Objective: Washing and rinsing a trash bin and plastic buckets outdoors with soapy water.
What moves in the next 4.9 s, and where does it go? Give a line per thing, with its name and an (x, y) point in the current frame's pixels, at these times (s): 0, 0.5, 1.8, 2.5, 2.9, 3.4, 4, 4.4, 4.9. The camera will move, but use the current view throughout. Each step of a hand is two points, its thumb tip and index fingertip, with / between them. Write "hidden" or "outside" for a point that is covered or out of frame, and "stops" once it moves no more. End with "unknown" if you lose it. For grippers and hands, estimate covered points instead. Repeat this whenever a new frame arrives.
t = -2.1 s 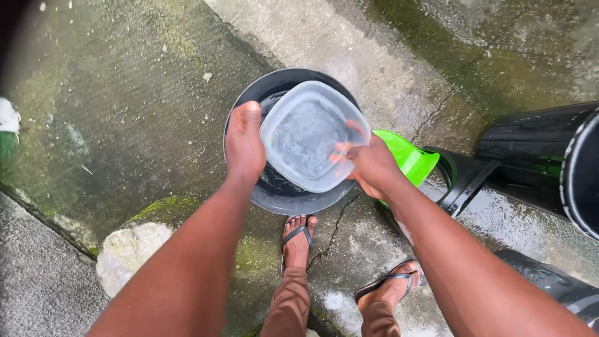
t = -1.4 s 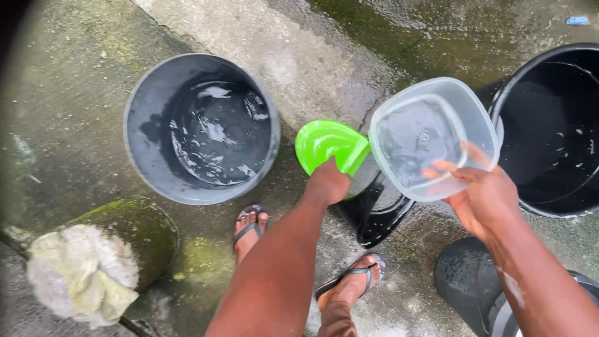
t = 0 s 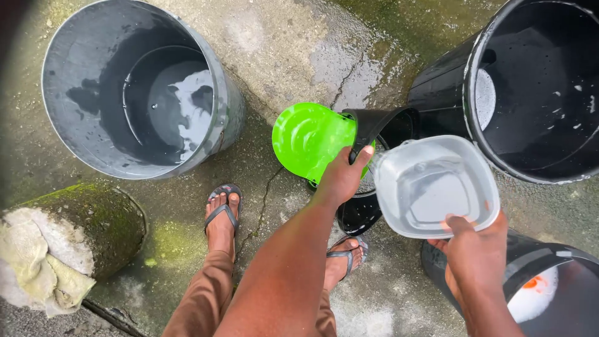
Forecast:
clear square plastic container: (435, 186) (407, 159) (449, 194) (432, 173) (417, 143) (445, 183) (435, 184) (393, 170) (484, 151)
black bin lid with green swing flap: (342, 164) (329, 156) (343, 160) (348, 156) (345, 150) (352, 134) (378, 78) (374, 67) (374, 56)
left hand: (368, 148)/(353, 151) (337, 132)/(340, 139) (380, 157)/(343, 123) (349, 138)/(357, 110) (343, 125)/(354, 99) (344, 113)/(357, 86) (362, 102)/(402, 64) (337, 87)/(373, 42) (338, 79)/(368, 28)
right hand: (450, 216)/(477, 199) (421, 187)/(473, 161) (462, 225)/(480, 210) (446, 181)/(440, 188) (425, 152)/(462, 166) (460, 186)/(454, 201) (436, 192)/(477, 209) (380, 183)/(445, 176) (487, 174)/(574, 164)

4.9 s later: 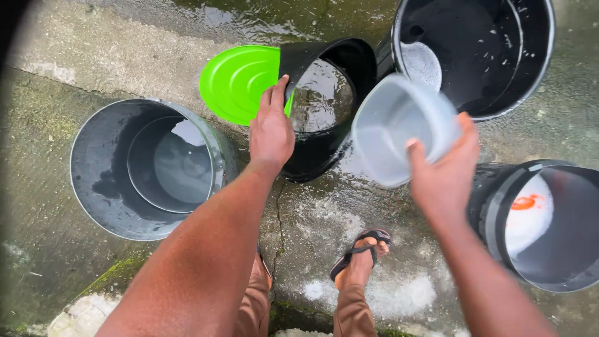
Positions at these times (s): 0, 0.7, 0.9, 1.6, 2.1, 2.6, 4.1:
clear square plastic container: (404, 130) (466, 70) (492, 57) (547, 55) (361, 28) (168, 47) (171, 71)
black bin lid with green swing flap: (292, 101) (296, 91) (301, 97) (321, 125) (303, 153) (256, 149) (282, 138)
left hand: (280, 119)/(286, 76) (295, 111)/(296, 66) (302, 116)/(298, 71) (328, 132)/(320, 85) (297, 137)/(271, 101) (220, 130)/(192, 115) (253, 144)/(241, 126)
right hand: (414, 146)/(466, 118) (462, 77)/(521, 43) (484, 72)/(548, 24) (548, 68)/outside (414, 1)/outside (184, 28)/outside (208, 75)/(213, 46)

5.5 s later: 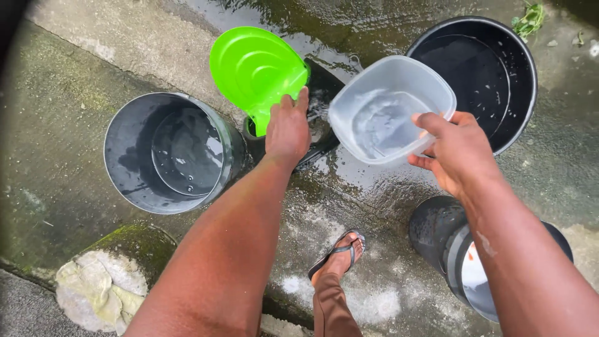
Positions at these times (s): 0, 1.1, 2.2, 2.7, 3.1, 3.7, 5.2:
clear square plastic container: (391, 110) (381, 78) (430, 55) (390, 46) (384, 78) (406, 72) (345, 93)
black bin lid with green swing flap: (281, 98) (296, 106) (303, 89) (291, 77) (288, 55) (286, 62) (264, 68)
left hand: (295, 130)/(305, 89) (306, 191)/(303, 154) (281, 160)/(287, 145) (310, 156)/(302, 113) (329, 130)/(308, 99) (316, 141)/(302, 105) (295, 122)/(280, 100)
right hand: (417, 118)/(434, 115) (392, 87)/(440, 66) (445, 69)/(492, 61) (379, 86)/(451, 22) (374, 113)/(441, 55) (414, 87)/(472, 72) (343, 101)/(382, 92)

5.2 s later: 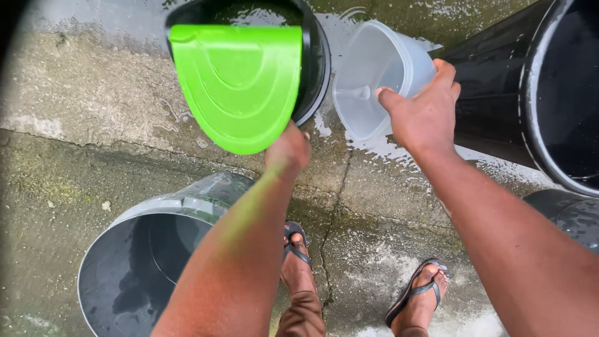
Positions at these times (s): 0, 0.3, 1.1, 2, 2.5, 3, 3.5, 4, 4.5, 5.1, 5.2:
clear square plastic container: (381, 81) (384, 86) (384, 102) (423, 83) (424, 98) (395, 91) (380, 88) (381, 58) (340, 118) (307, 166) (269, 180)
black bin lid with green swing flap: (246, 70) (245, 54) (234, 79) (248, 79) stops
large black plastic trash bin: (533, 94) (533, 94) (533, 94) (533, 94) (568, 39) (577, 48) (453, 115) (461, 106) (445, 91) (473, 112) (473, 112)
left hand: (309, 131)/(280, 106) (321, 160)/(292, 124) (270, 136)/(255, 117) (326, 140)/(312, 107) (377, 125)/(361, 108) (362, 146)/(346, 129) (348, 147)/(329, 128) (348, 136)/(328, 114) (308, 177)/(291, 157) (253, 194)/(236, 172) (221, 207)/(213, 185)
right hand: (381, 95)/(442, 63) (385, 100)/(447, 69) (389, 122)/(455, 69) (441, 106)/(517, 51) (509, 151)/(531, 119) (587, 133)/(571, 114) (592, 109)/(569, 105) outside (455, 203)/(425, 190) (386, 131)/(357, 113) (329, 159)/(309, 119)

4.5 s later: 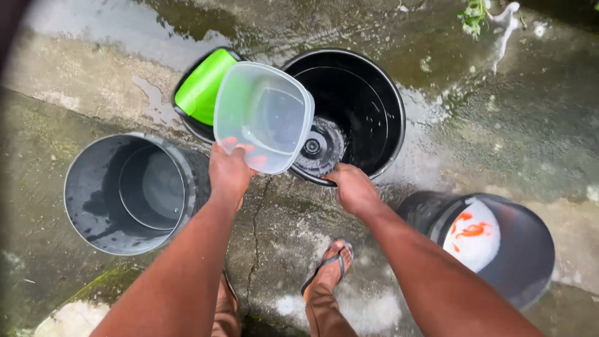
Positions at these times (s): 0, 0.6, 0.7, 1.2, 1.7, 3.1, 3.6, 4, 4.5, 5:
clear square plastic container: (263, 117) (252, 138) (231, 141) (190, 157) (214, 186) (339, 141) (378, 135) (423, 142) (397, 184) (370, 134)
large black plastic trash bin: (339, 117) (351, 129) (351, 129) (351, 129) (351, 129) (333, 144) (329, 147) (334, 144) (347, 152) (319, 153)
left hand: (239, 147)/(234, 137) (207, 156)/(201, 145) (185, 158)/(185, 150) (142, 188)/(131, 177) (142, 189)/(132, 171) (286, 160)/(271, 136) (288, 170)/(269, 147) (290, 165)/(267, 146) (300, 168)/(284, 151) (284, 170)/(269, 154)
right hand: (341, 186)/(323, 176) (272, 116)/(269, 113) (239, 123)/(240, 111) (188, 186)/(178, 141) (220, 181)/(224, 160) (357, 155)/(373, 137) (397, 147)/(403, 127) (435, 158)/(472, 124) (409, 201)/(435, 158) (369, 180)/(394, 120)

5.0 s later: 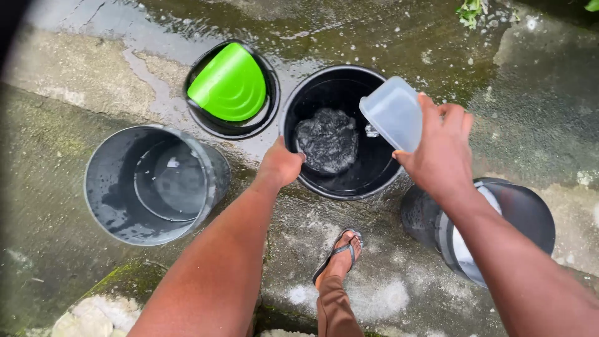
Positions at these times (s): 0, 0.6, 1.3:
clear square plastic container: (393, 114) (221, 173) (222, 215)
black bin lid with green swing flap: (231, 89) (231, 89) (258, 105)
large black plastic trash bin: (344, 133) (364, 134) (364, 134)
left hand: (302, 155)/(284, 140) (182, 138)/(179, 140) (229, 116)/(215, 120)
right hand: (396, 159)/(425, 94) (229, 178)/(246, 156) (303, 96)/(309, 91)

